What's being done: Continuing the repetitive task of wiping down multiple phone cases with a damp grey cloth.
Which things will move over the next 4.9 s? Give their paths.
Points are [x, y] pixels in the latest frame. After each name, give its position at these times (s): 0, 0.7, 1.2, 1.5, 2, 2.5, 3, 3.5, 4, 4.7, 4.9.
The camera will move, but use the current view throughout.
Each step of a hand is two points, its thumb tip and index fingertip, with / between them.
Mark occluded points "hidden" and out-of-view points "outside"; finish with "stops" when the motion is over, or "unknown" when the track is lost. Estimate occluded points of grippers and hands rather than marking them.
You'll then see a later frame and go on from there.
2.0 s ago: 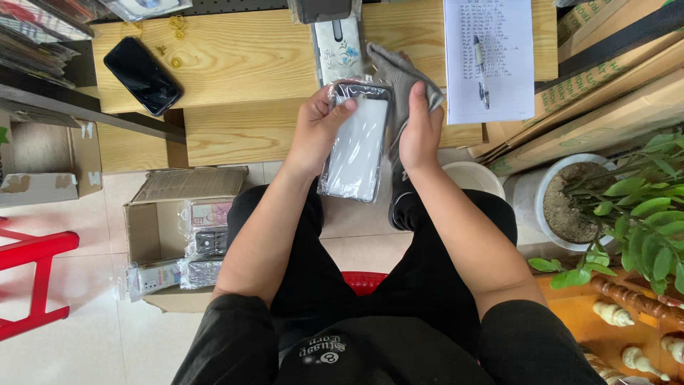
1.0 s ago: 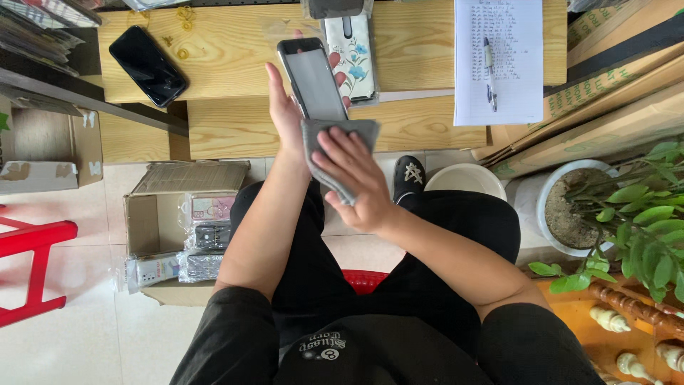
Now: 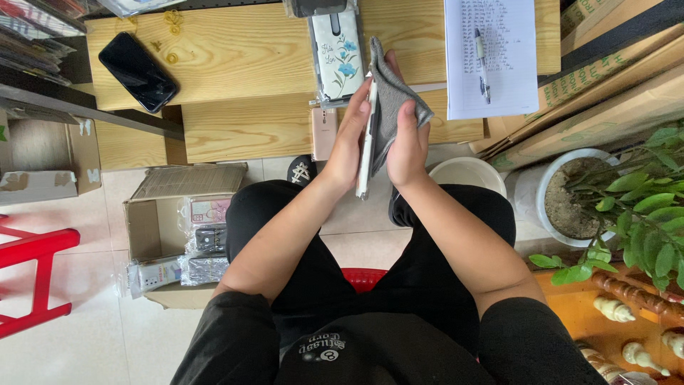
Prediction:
grey cloth: [393, 102] [356, 136] [402, 116] [358, 112] [363, 111] [406, 97] [385, 107] [388, 67] [332, 120] [412, 87] [418, 87]
daisy-print phone case in plastic sleeve: [367, 137] [333, 121] [363, 124] [363, 127] [362, 131] [362, 136] [332, 97] [366, 146] [316, 72] [323, 73] [344, 58]
left hand: [366, 109]/[376, 85] [334, 98]/[324, 63] [384, 135]/[370, 82] [378, 134]/[381, 99] [378, 143]/[381, 106] [356, 142]/[342, 63] [329, 91]/[353, 79] [369, 119]/[391, 112] [276, 74]/[321, 59] [315, 81]/[307, 54] [330, 56]/[300, 27]
right hand: [409, 106]/[392, 66] [362, 162]/[348, 117] [433, 122]/[395, 79] [362, 156]/[341, 116] [364, 148]/[344, 116] [411, 87]/[396, 91] [424, 81]/[377, 76] [379, 124]/[371, 69] [318, 180]/[302, 146] [442, 66]/[450, 101] [450, 63]/[454, 96]

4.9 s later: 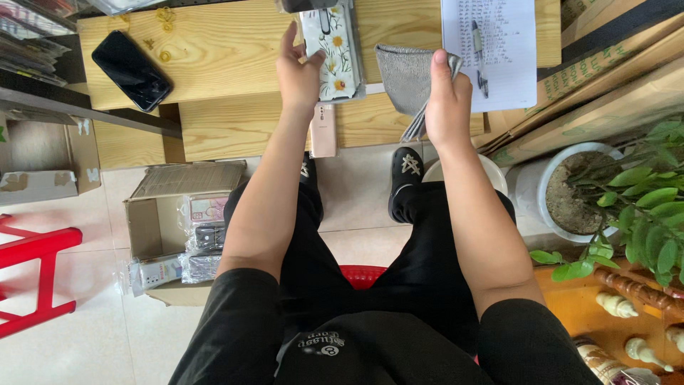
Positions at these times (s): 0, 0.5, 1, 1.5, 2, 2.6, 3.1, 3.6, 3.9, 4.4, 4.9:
grey cloth: [411, 82] [412, 81] [381, 98] [397, 72] [405, 53] [401, 44] [405, 48] [344, 90] [369, 124] [424, 91] [412, 57]
daisy-print phone case in plastic sleeve: [329, 53] [340, 50] [317, 46] stops
pink phone case in plastic sleeve: [323, 130] [323, 130] [323, 130] [323, 130] [298, 90] [364, 129] [366, 107] [367, 51] [384, 75] [344, 67] [376, 120]
left hand: [323, 51]/[293, 22] [327, 43]/[301, 24] [351, 77]/[351, 85] [332, 73]/[338, 61] [312, 116]/[294, 104] [366, 149]/[363, 144] [337, 100]/[370, 101] [327, 123]/[336, 112] [344, 147]/[366, 109] [335, 108]/[326, 81] [377, 160]/[381, 88]
right hand: [443, 57]/[449, 90] [457, 51]/[451, 57] [399, 74]/[390, 71] [421, 48]/[428, 27] [411, 9]/outside [408, 38]/[414, 16] [404, 85]/[389, 72] [380, 126]/[360, 104] [378, 113]/[390, 61] [453, 77]/[452, 60] [377, 101]/[398, 44]

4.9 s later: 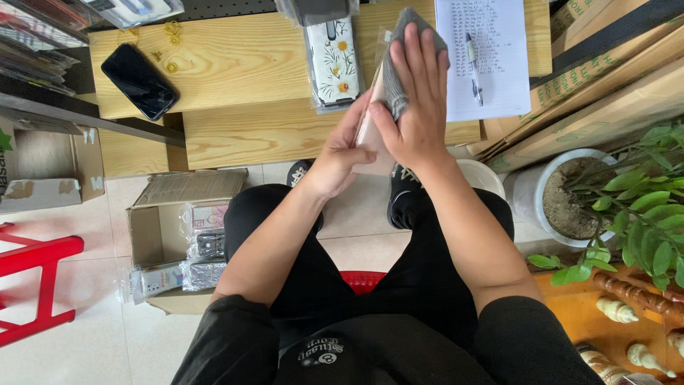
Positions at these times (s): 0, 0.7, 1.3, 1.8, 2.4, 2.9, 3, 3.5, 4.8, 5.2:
grey cloth: [406, 64] [331, 142] [390, 71] [335, 127] [373, 134] [371, 128] [395, 108] [365, 128] [371, 98] [416, 77]
pink phone case in plastic sleeve: [373, 123] [310, 59] [362, 151] [313, 64] [250, 81] [305, 65] [315, 75] [302, 67] [328, 99] [361, 120]
left hand: [375, 163]/[378, 94] [301, 102]/[297, 58] [375, 145]/[381, 97] [293, 100]/[312, 66] [298, 97]/[283, 67] [333, 104]/[337, 96] [345, 114]/[350, 107] [318, 102]/[317, 91] [340, 114]/[342, 91] [361, 130]/[368, 117]
right hand: [374, 106]/[393, 52] [331, 188]/[302, 157] [365, 121]/[377, 63] [324, 175]/[305, 134] [406, 111]/[370, 99] [385, 129]/[382, 90] [403, 115]/[401, 74] [372, 137]/[368, 99] [373, 133]/[370, 87] [438, 87]/[433, 74]

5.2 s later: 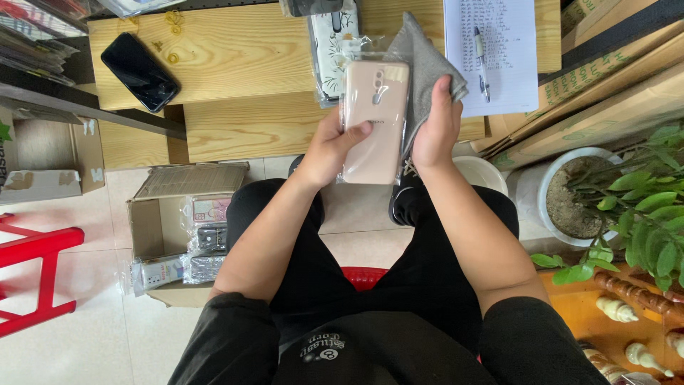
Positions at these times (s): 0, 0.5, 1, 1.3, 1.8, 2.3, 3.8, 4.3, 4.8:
grey cloth: [424, 75] [339, 125] [400, 72] [435, 63] [343, 127] [407, 77] [371, 103] [336, 158] [349, 130]
pink phone case in plastic sleeve: [374, 122] [322, 60] [376, 147] [384, 132] [343, 67] [380, 144] [361, 156] [300, 91] [335, 100]
left hand: [367, 128]/[373, 114] [299, 90]/[350, 81] [373, 133]/[399, 118] [367, 132]/[393, 111] [312, 101]/[357, 99] [379, 141]/[400, 112] [357, 117]/[355, 81] [286, 81]/[272, 51] [326, 109]/[319, 64]
right hand: [446, 85]/[441, 71] [317, 178]/[308, 135] [391, 110]/[392, 63] [456, 75]/[442, 48] [321, 178]/[316, 132] [409, 99]/[404, 55] [374, 140]/[363, 92] [346, 182]/[326, 143] [356, 163]/[338, 118]

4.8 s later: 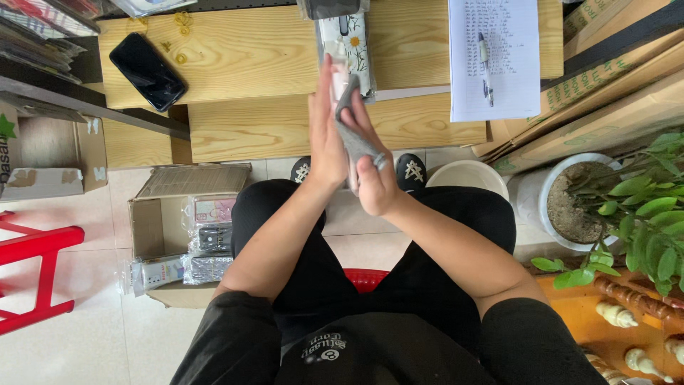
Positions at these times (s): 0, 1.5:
grey cloth: [357, 130] [376, 95]
pink phone case in plastic sleeve: [343, 102] [355, 153]
left hand: [335, 110]/[327, 65] [363, 137]/[359, 88]
right hand: [364, 163]/[345, 119] [382, 127]/[363, 99]

